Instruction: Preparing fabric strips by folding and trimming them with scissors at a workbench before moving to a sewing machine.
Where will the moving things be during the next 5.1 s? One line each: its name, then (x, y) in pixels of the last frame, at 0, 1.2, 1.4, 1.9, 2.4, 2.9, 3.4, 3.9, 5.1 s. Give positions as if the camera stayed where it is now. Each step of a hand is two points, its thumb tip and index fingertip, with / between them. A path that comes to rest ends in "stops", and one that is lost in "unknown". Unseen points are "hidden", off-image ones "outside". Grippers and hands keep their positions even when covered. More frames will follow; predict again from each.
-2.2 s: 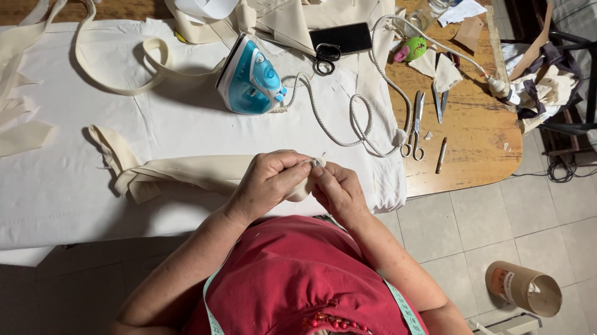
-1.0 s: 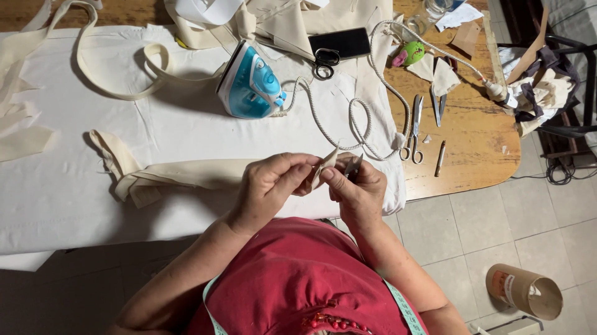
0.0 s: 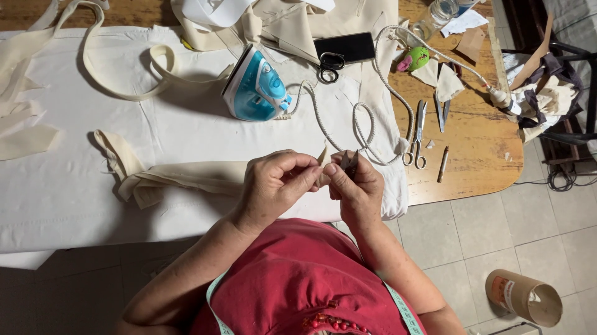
small black thread snips: (349, 165) (349, 173) (349, 170) (346, 166) (351, 167) (349, 168) (351, 162) (351, 170) (335, 166)
left hand: (318, 167)/(318, 168) (316, 163)/(316, 166) (321, 166)/(316, 166) (317, 162)/(317, 169) (318, 162)/(317, 168) (325, 162)/(326, 160) (316, 155)/(315, 155) (321, 161)/(322, 165) (319, 152)/(326, 160)
right hand: (330, 162)/(331, 164) (324, 167)/(327, 172) (326, 165)/(326, 169) (326, 162)/(325, 165) (322, 165)/(328, 161) (327, 165)/(331, 167) (331, 160)/(333, 161) (329, 162)/(336, 176) (337, 168)/(329, 175)

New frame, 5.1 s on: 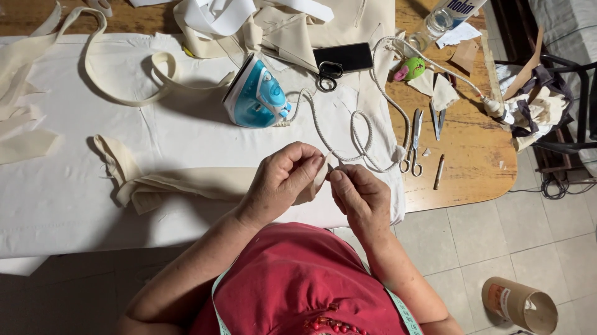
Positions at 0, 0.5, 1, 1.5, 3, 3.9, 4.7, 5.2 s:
small black thread snips: (334, 172) (334, 170) (333, 171) (334, 168) (366, 176) (391, 197) stops
left hand: (319, 159)/(325, 167) (320, 162)/(328, 166) (318, 161)/(327, 165) (322, 164)/(329, 170) (331, 171)/(330, 174) (319, 149)/(319, 149) (325, 167)/(326, 159) (324, 164)/(320, 168)
right hand: (336, 175)/(328, 181) (336, 171)/(329, 177) (333, 172)/(329, 177) (333, 170)/(330, 183) (341, 172)/(347, 182) (335, 182)/(348, 170) (333, 174)/(341, 178) (336, 174)/(340, 177)

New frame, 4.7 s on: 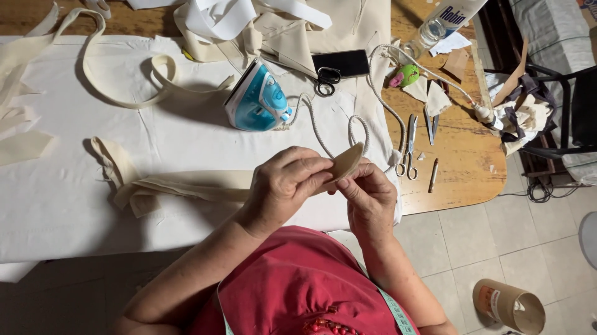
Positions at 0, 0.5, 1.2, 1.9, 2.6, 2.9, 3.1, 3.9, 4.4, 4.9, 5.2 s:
left hand: (329, 169)/(331, 162) (329, 167)/(326, 171) (321, 161)/(321, 159) (326, 153)/(326, 154) (326, 150)/(326, 153) (327, 150)/(327, 150) (324, 149)/(326, 147) (326, 154)/(323, 153) (342, 169)/(331, 161) (330, 164)/(315, 146) (331, 171)/(318, 151)
right hand: (337, 177)/(343, 180) (339, 177)/(343, 180) (337, 163)/(337, 157) (336, 161)/(336, 158) (344, 159)/(338, 162) (345, 157)/(340, 158) (348, 158)/(342, 160) (349, 158)/(342, 158) (350, 159)/(346, 160) (345, 163)/(341, 160) (346, 162)/(344, 152)

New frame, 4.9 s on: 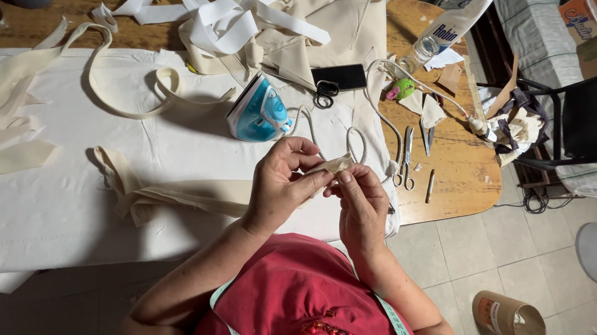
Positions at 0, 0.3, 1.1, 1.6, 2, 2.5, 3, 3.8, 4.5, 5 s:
cream folded fabric strip: (205, 195) (206, 194) (206, 193) (206, 194) (205, 194) (202, 193) (198, 196) (196, 202) (208, 198) (227, 195)
left hand: (330, 173)/(316, 156) (330, 180)/(318, 160) (325, 183)/(315, 161) (323, 185)/(312, 165) (323, 183)/(308, 164) (323, 188)/(306, 173) (322, 207)/(305, 188) (323, 234)/(314, 215) (338, 204)/(326, 205) (349, 212)/(334, 201)
right hand: (344, 172)/(340, 170) (345, 172)/(343, 162) (362, 159)/(339, 161) (330, 174)/(335, 169) (358, 171)/(343, 159) (341, 175)/(341, 176) (324, 219)/(327, 192) (334, 228)/(338, 216) (337, 213)/(348, 192) (356, 208)/(361, 202)

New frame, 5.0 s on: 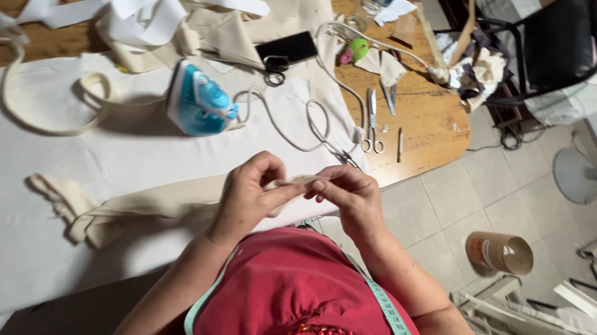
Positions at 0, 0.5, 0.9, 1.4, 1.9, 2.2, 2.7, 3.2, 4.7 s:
cream folded fabric strip: (168, 199) (168, 199) (155, 206) (149, 201) (146, 199) (149, 197) (146, 200) (147, 199) (144, 196)
silver metal scissors: (372, 123) (372, 122) (376, 134) (377, 148) (371, 176) (343, 193) (326, 190) (332, 191) (332, 187)
left hand: (303, 190)/(287, 182) (290, 180)/(273, 168) (276, 176)/(265, 154) (280, 172)/(272, 152) (278, 169)/(268, 130) (285, 173)/(269, 122) (287, 186)/(270, 122) (284, 182)/(272, 120) (282, 178)/(269, 110)
right hand: (312, 184)/(317, 177) (373, 142)/(381, 134) (380, 153)/(387, 141) (373, 174)/(389, 151) (373, 222)/(368, 191) (358, 257)/(347, 203) (345, 249)/(343, 202) (352, 242)/(353, 203) (348, 233)/(359, 205)

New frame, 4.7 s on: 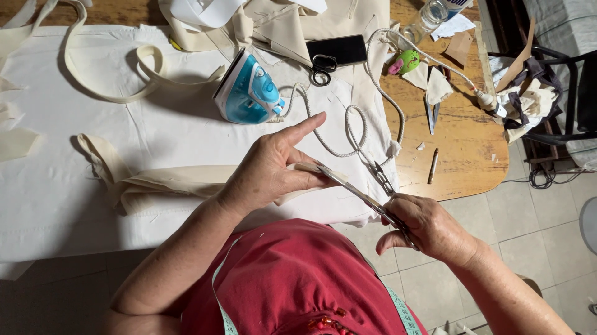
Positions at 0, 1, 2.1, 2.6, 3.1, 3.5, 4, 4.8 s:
cream folded fabric strip: (194, 181) (195, 181) (200, 181) (199, 182) (199, 183) (197, 184) (202, 183) (177, 185)
silver metal scissors: (370, 203) (371, 206) (369, 208) (368, 208) (414, 160) (407, 156) stops
left hand: (329, 188)/(327, 116) (327, 189)/(329, 119) (335, 193)/(337, 120) (337, 194)/(342, 123) (335, 182)/(332, 117) (325, 153)/(318, 104) (333, 149)/(323, 100) (284, 155)/(291, 149)
right hand: (377, 251)/(393, 225) (370, 250)/(380, 222) (367, 248)/(379, 222) (364, 245)/(377, 226) (394, 179)/(406, 183) (395, 182)/(416, 172) (313, 172)/(326, 149) (304, 166)/(293, 168)

